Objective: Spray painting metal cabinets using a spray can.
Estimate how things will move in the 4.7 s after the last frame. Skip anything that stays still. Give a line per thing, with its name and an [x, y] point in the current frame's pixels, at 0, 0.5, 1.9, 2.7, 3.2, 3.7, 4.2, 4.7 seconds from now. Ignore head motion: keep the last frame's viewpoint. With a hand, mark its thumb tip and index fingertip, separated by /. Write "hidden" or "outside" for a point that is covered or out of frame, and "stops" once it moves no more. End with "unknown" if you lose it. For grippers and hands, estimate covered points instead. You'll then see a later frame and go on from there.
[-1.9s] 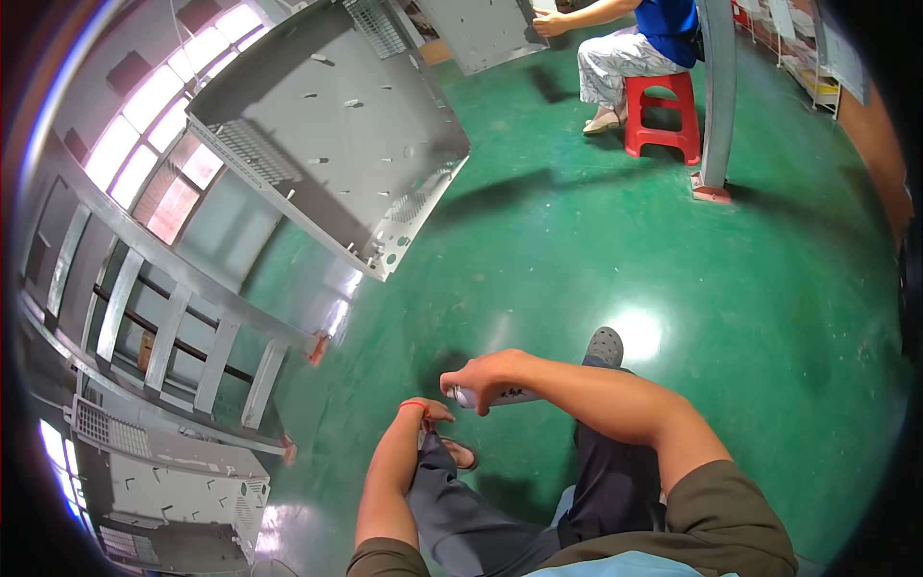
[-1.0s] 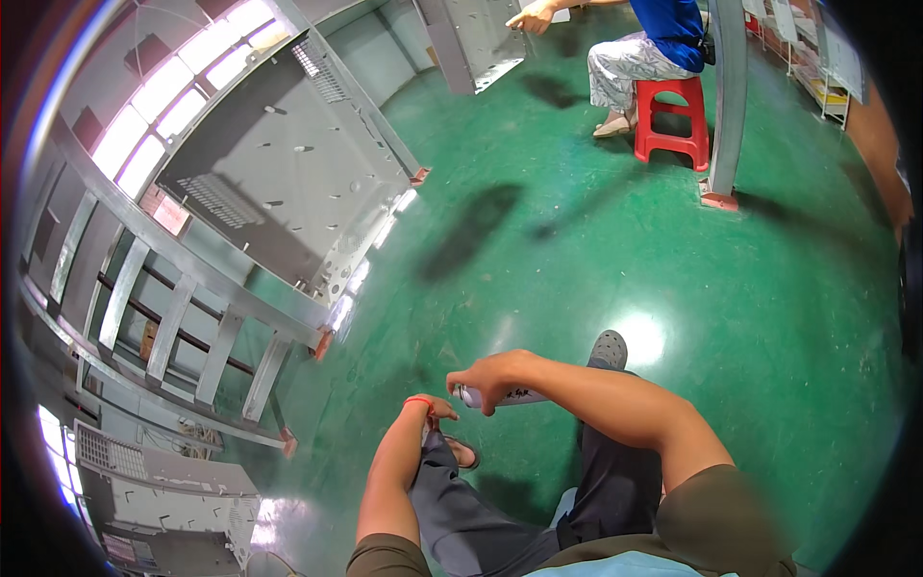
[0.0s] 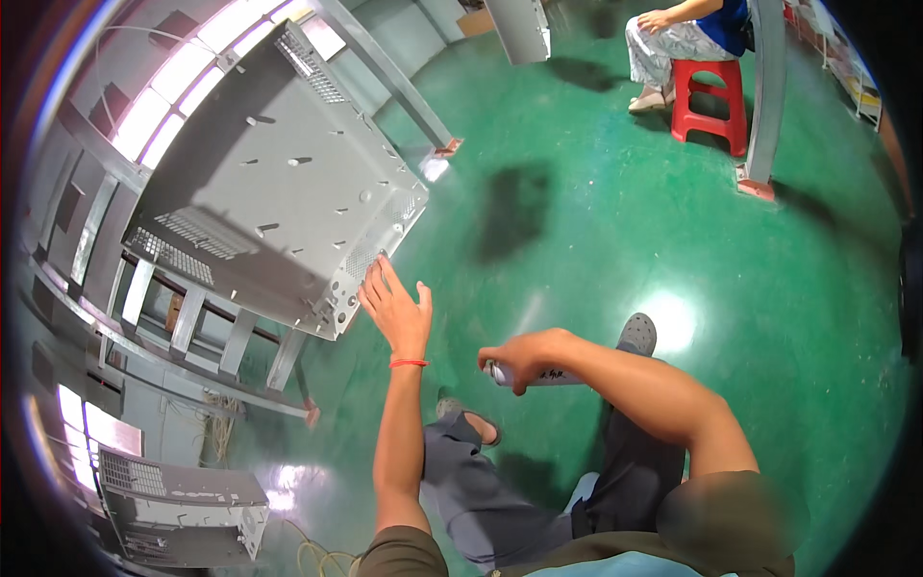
aerosol spray paint can: [537, 375] [534, 361] [522, 359] [278, 190] [249, 205] [199, 380] [189, 362] [258, 325]
gray vented metal cabinet shell: [277, 185] [249, 259] [237, 275] [222, 271] [215, 305] [211, 301] [213, 296] [218, 283]
left hand: [416, 284]/[382, 256] [347, 349]/[335, 340] [350, 346]/[333, 336] [426, 290]/[377, 274] [407, 315]/[357, 304] [368, 329]/[342, 327] [355, 333]/[337, 328] [348, 332]/[318, 328]
right hand: [522, 396]/[485, 366] [528, 380]/[492, 355] [516, 379]/[482, 352] [272, 206]/[240, 161] [240, 219]/[212, 179] [198, 403]/[161, 362] [186, 379]/[157, 341] [255, 353]/[225, 311]

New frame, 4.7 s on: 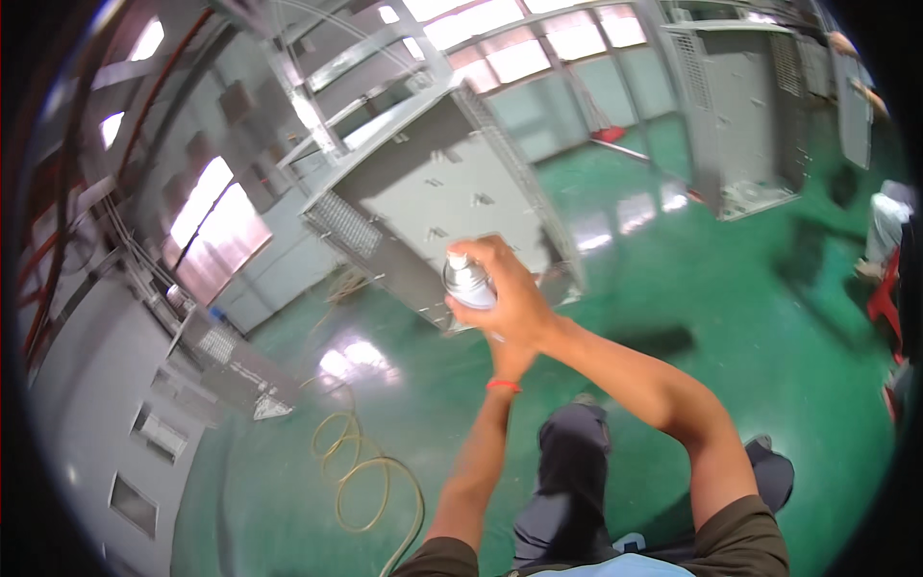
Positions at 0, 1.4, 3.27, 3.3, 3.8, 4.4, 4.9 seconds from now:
aerosol spray paint can: [472, 288] [758, 305] [784, 273] [784, 271] [745, 117] [766, 99] [738, 114]
gray vented metal cabinet shell: [440, 206] hidden [420, 236] stops
left hand: [528, 329]/[502, 305] [656, 367]/[656, 364] [706, 299]/[703, 294] [708, 295]/[705, 290] [711, 305]/[709, 299] [722, 308]/[718, 302] [734, 302]/[729, 298]
right hand: [448, 309]/[447, 254] [775, 271]/[779, 273] [770, 266]/[774, 226] [771, 262]/[777, 223] [732, 126]/[742, 90] [750, 101]/[767, 69] [719, 128]/[735, 81]

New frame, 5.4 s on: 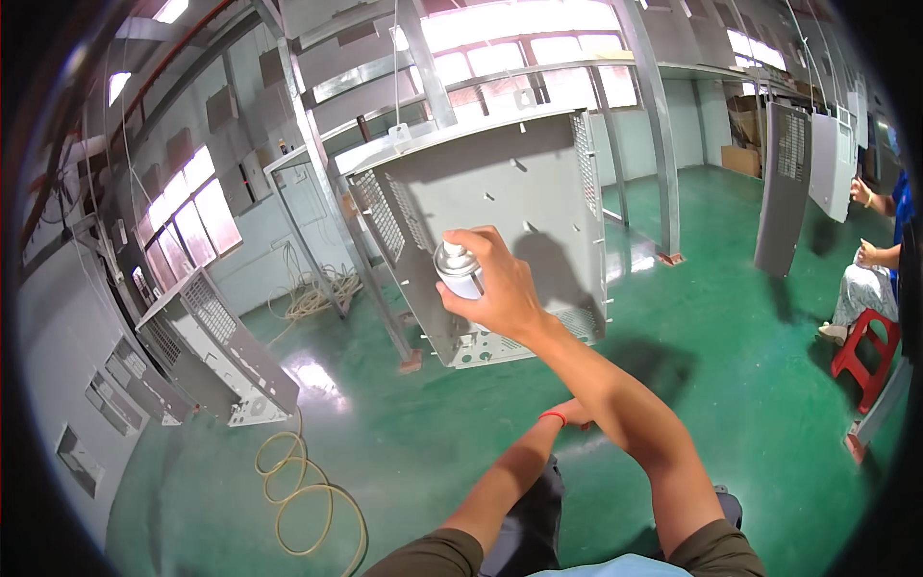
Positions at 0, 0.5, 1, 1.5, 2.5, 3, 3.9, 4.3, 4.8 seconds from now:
aerosol spray paint can: [461, 273] [514, 301] [704, 403] [710, 424] [744, 396] [756, 391] [756, 377] [752, 362] [758, 354]
left hand: [608, 414]/[606, 408] [620, 406]/[616, 402] [606, 410]/[603, 410] [614, 405]/[611, 405] [652, 387]/[645, 389] [658, 388]/[654, 384] [665, 364]/[661, 368] [661, 359]/[658, 359] [672, 357]/[666, 360]
right hand: [441, 286]/[447, 232] [503, 317]/[502, 267] [686, 393]/[702, 346] [697, 424]/[687, 387] [732, 398]/[720, 368] [745, 395]/[732, 366] [745, 381]/[731, 353] [742, 367]/[727, 341] [748, 358]/[733, 332]

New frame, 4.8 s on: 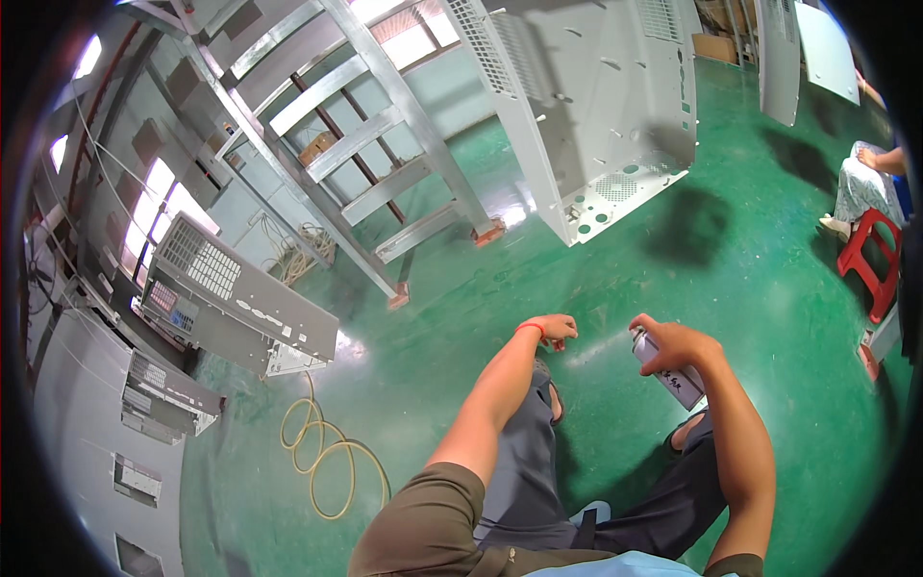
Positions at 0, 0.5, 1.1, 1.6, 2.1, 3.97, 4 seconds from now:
aerosol spray paint can: [669, 369] [706, 279] [681, 182] [676, 69] [612, 120] [792, 274] [791, 272]
left hand: [576, 336]/[575, 334] [598, 335]/[595, 334] [615, 325]/[611, 326] [622, 321]/[618, 322] [627, 317]/[622, 319] [672, 286]/[665, 289] [671, 285]/[665, 288]
right hand: [647, 375]/[637, 329] [690, 270]/[722, 221] [664, 182]/[679, 132] [645, 68]/[675, 23] [573, 130]/[603, 45] [776, 273]/[768, 222] [777, 272]/[769, 222]

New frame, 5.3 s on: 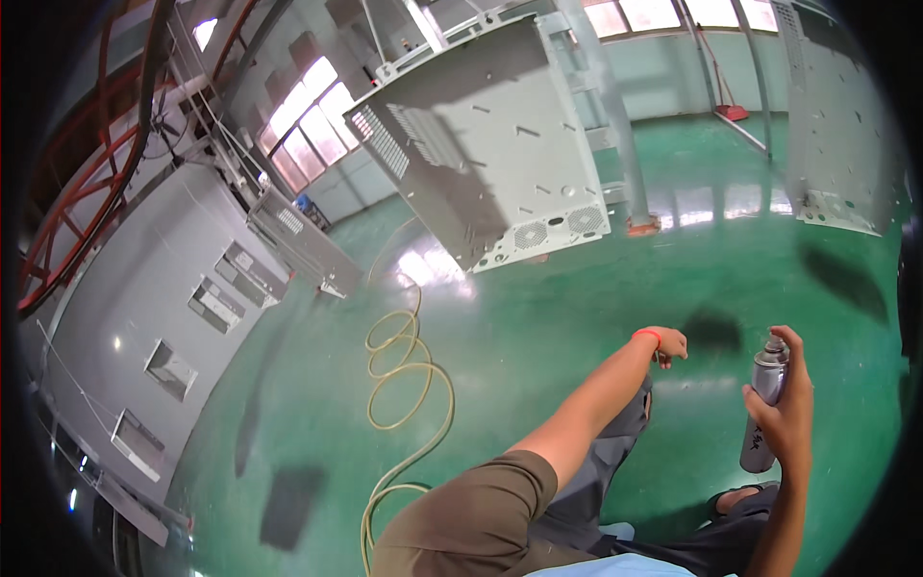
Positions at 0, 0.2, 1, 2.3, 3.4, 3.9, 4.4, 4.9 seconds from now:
aerosol spray paint can: [764, 404] [763, 401] [767, 359] [800, 343] [810, 319] [824, 301] [835, 209] [833, 109]
left hand: [684, 357]/[681, 358] [681, 357]/[680, 356] [691, 337]/[687, 338] [718, 328]/[715, 331] [733, 313]/[727, 316] [746, 304]/[737, 308] [754, 303]/[746, 308] [758, 299]/[750, 304]
right hand: [757, 392]/[776, 331] [755, 390]/[772, 330] [761, 349]/[771, 295] [792, 337]/[798, 285] [802, 313]/[806, 266] [813, 296]/[817, 252] [824, 196]/[848, 170] [814, 93]/[839, 76]

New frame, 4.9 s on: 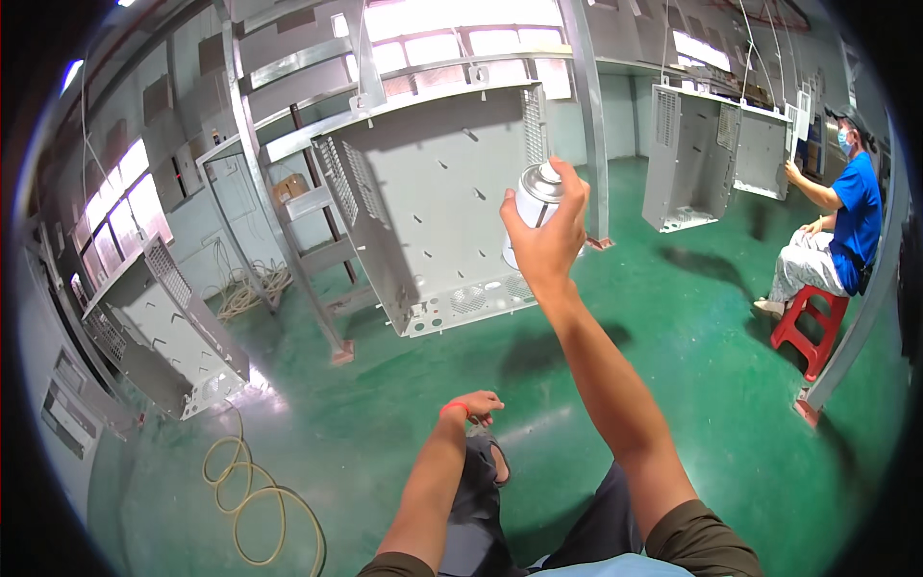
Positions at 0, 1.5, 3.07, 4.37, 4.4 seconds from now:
aerosol spray paint can: [534, 211] [610, 321] [688, 307] [694, 303] [694, 303]
left hand: [502, 405]/[497, 408] [543, 377]/[537, 381] [583, 331]/[582, 334] [591, 330]/[591, 331] [592, 331]/[592, 332]
right hand: [507, 196]/[548, 160] [589, 315]/[605, 272] [675, 296]/[685, 267] stops

